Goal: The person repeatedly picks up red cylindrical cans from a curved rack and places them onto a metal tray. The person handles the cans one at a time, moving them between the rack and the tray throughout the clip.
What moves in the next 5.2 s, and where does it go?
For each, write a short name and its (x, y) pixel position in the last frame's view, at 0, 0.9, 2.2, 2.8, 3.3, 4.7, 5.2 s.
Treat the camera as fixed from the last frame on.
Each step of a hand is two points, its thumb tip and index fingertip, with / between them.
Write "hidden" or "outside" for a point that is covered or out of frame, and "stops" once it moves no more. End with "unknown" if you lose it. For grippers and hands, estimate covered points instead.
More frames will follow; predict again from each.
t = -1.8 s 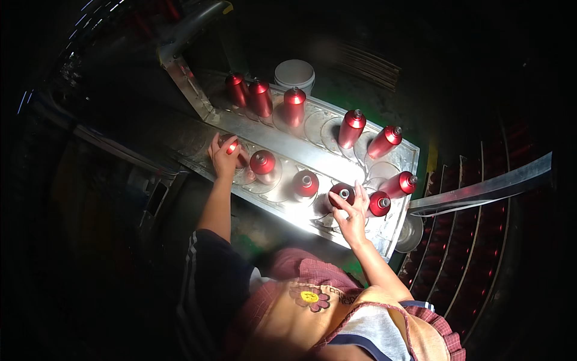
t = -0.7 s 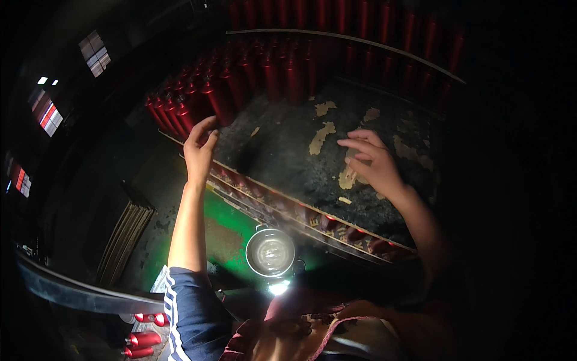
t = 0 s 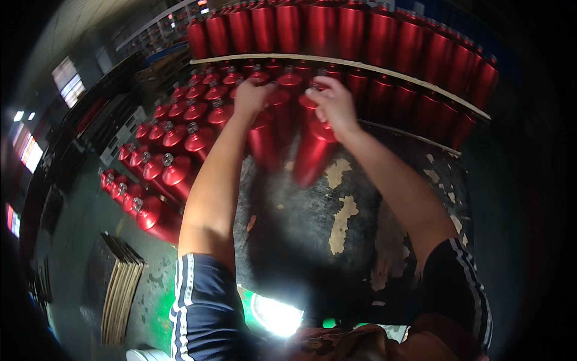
red metal bottle: (263, 140) (268, 185) (301, 239) (238, 330) (219, 308) outside outside
red metal bottle: (270, 104) (277, 136) (359, 241) stops
red metal bottle: (311, 108) (360, 147) (412, 222) stops
red metal bottle: (315, 152) (407, 194) (458, 228) outside (269, 302) outside outside
left hand: (276, 86)/(269, 89) (275, 135)/(268, 122) (309, 239)/(303, 211) (204, 332)/(212, 316) (225, 307)/(239, 302) outside outside
right hand: (309, 92)/(313, 84) (384, 135)/(379, 125) (451, 226)/(454, 205) (391, 308)/(365, 298) (266, 303)/(250, 306) outside outside

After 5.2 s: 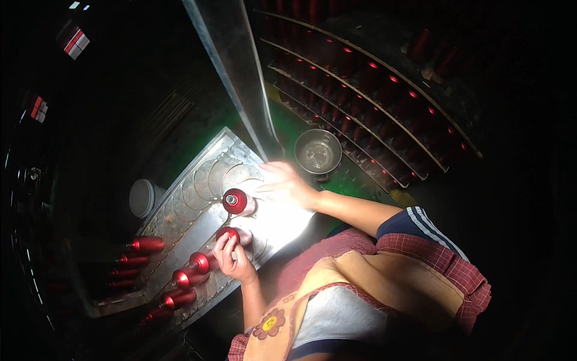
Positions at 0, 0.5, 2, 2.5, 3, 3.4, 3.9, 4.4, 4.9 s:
red metal bottle: (420, 45) (420, 45) (285, 88) (331, 190) (220, 285) (146, 254) (145, 260) (140, 268) hidden
red metal bottle: (445, 61) (442, 57) (350, 64) (399, 133) (385, 174) (271, 221) (143, 258) (146, 256) (124, 282)
left hand: (237, 243)/(234, 237) (395, 52)/(401, 35) (288, 87)/(301, 86) (313, 160)/(321, 158) (188, 292)/(180, 285) (133, 249)/(124, 250) (140, 261)/(132, 260) (212, 294)/(199, 292) (220, 263)/(210, 256)
right hand: (271, 201)/(258, 193) (438, 49)/(440, 36) (347, 67)/(333, 65) (389, 128)/(373, 130) (375, 151)/(359, 159) (294, 158)/(277, 154) (156, 251)/(142, 245) (158, 253)/(146, 249) (211, 192)/(202, 187)

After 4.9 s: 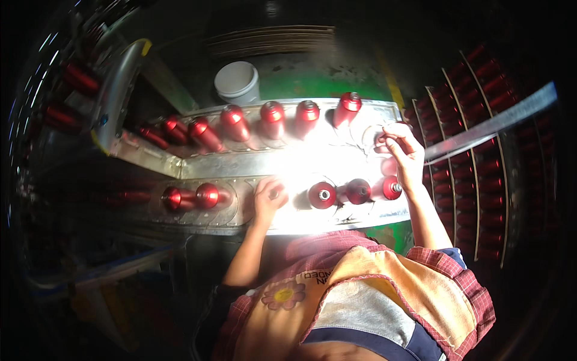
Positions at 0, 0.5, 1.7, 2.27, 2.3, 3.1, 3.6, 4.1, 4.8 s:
left hand: (285, 195)/(281, 182) (258, 158)/(251, 146) (436, 132)/(435, 129) (386, 101)/(382, 102) (385, 99)/(380, 100) (376, 46)/(371, 48) (361, 42)/(354, 44) (373, 24)/(368, 25) (396, 20)/(394, 23)
right hand: (387, 142)/(383, 131) (443, 188)/(444, 180) (513, 187)/(514, 181) (508, 173)/(507, 166) (507, 173)/(507, 165) (493, 141)/(494, 143) (497, 185)/(497, 177) (503, 192)/(504, 190) (479, 131)/(483, 134)

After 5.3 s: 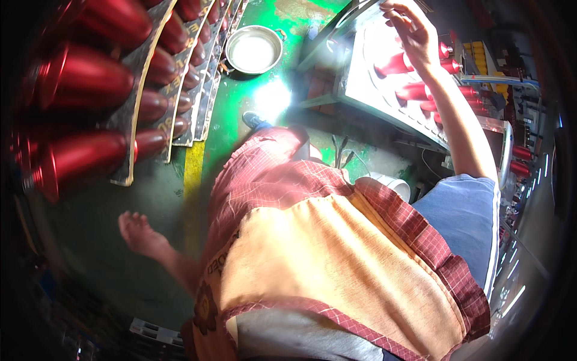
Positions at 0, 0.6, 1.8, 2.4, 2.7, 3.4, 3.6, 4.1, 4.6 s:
red metal bottle: (77, 162) (85, 184) (240, 32) outside outside (282, 95) (368, 86) (427, 66) (430, 74)
red metal bottle: hidden (103, 26) outside outside outside (518, 153) (506, 142) (517, 141) (517, 141)
left hand: (127, 220)/(121, 215) (55, 196)/(27, 181) (199, 1)/outside outside outside (285, 69)/(300, 65) (377, 57)/(376, 54) (424, 74)/(429, 67) (426, 107)/(433, 104)

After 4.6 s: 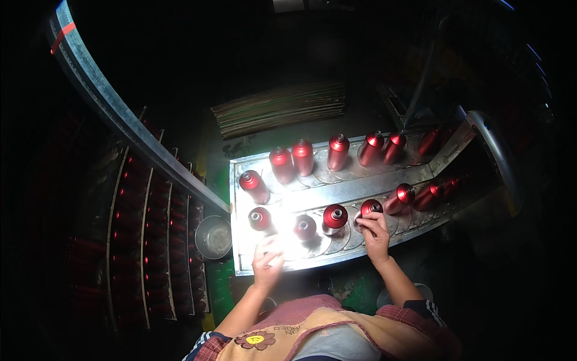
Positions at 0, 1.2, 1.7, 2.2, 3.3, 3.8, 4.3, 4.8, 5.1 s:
red metal bottle: hidden (87, 285) (131, 256) (142, 219) (164, 264) (202, 226) (258, 174) (213, 212) (229, 227)
red metal bottle: hidden (85, 241) (124, 198) (143, 183) (266, 296) (392, 287) (434, 239) (410, 116) (396, 144)
left hand: (280, 255)/(284, 248) (84, 282)/(74, 274) (109, 251)/(113, 244) (142, 219)/(148, 212) (161, 244)/(177, 240) (328, 211)/(341, 208) (247, 158)/(264, 154) (184, 173)/(198, 161) (195, 190)/(203, 181)
right hand: (361, 229)/(357, 222) (84, 245)/(75, 237) (137, 184)/(137, 190) (156, 180)/(148, 188) (304, 279)/(293, 267) (393, 278)/(378, 269) (437, 260)/(429, 249) (396, 131)/(399, 121) (378, 161)/(379, 150)

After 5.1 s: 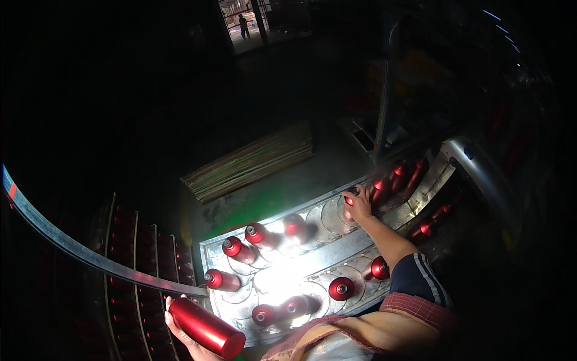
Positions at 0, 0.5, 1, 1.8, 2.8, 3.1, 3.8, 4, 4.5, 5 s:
red metal bottle: (206, 328) (266, 232) (274, 215) (237, 257) hidden hidden hidden hidden hidden hidden
red metal bottle: (352, 203) (316, 208) (316, 208) (316, 208) hidden hidden hidden hidden hidden hidden
red metal bottle: hidden hidden hidden hidden outside outside outside outside (149, 319) (147, 304)
red metal bottle: hidden hidden hidden hidden (107, 348) (107, 348) (109, 349) (120, 329) (142, 281) (150, 275)
left hand: (164, 317)/(170, 301) (250, 218)/(246, 208) (284, 215)/(283, 207) (306, 314)/(310, 316) outside unknown
right hand: (344, 205)/(341, 194) (385, 205)/(380, 197) (379, 242)/(387, 228) (363, 282)/(366, 274) outside outside (107, 354)/(98, 349) (109, 329)/(106, 318) (134, 282)/(134, 288) (143, 278)/(140, 284)

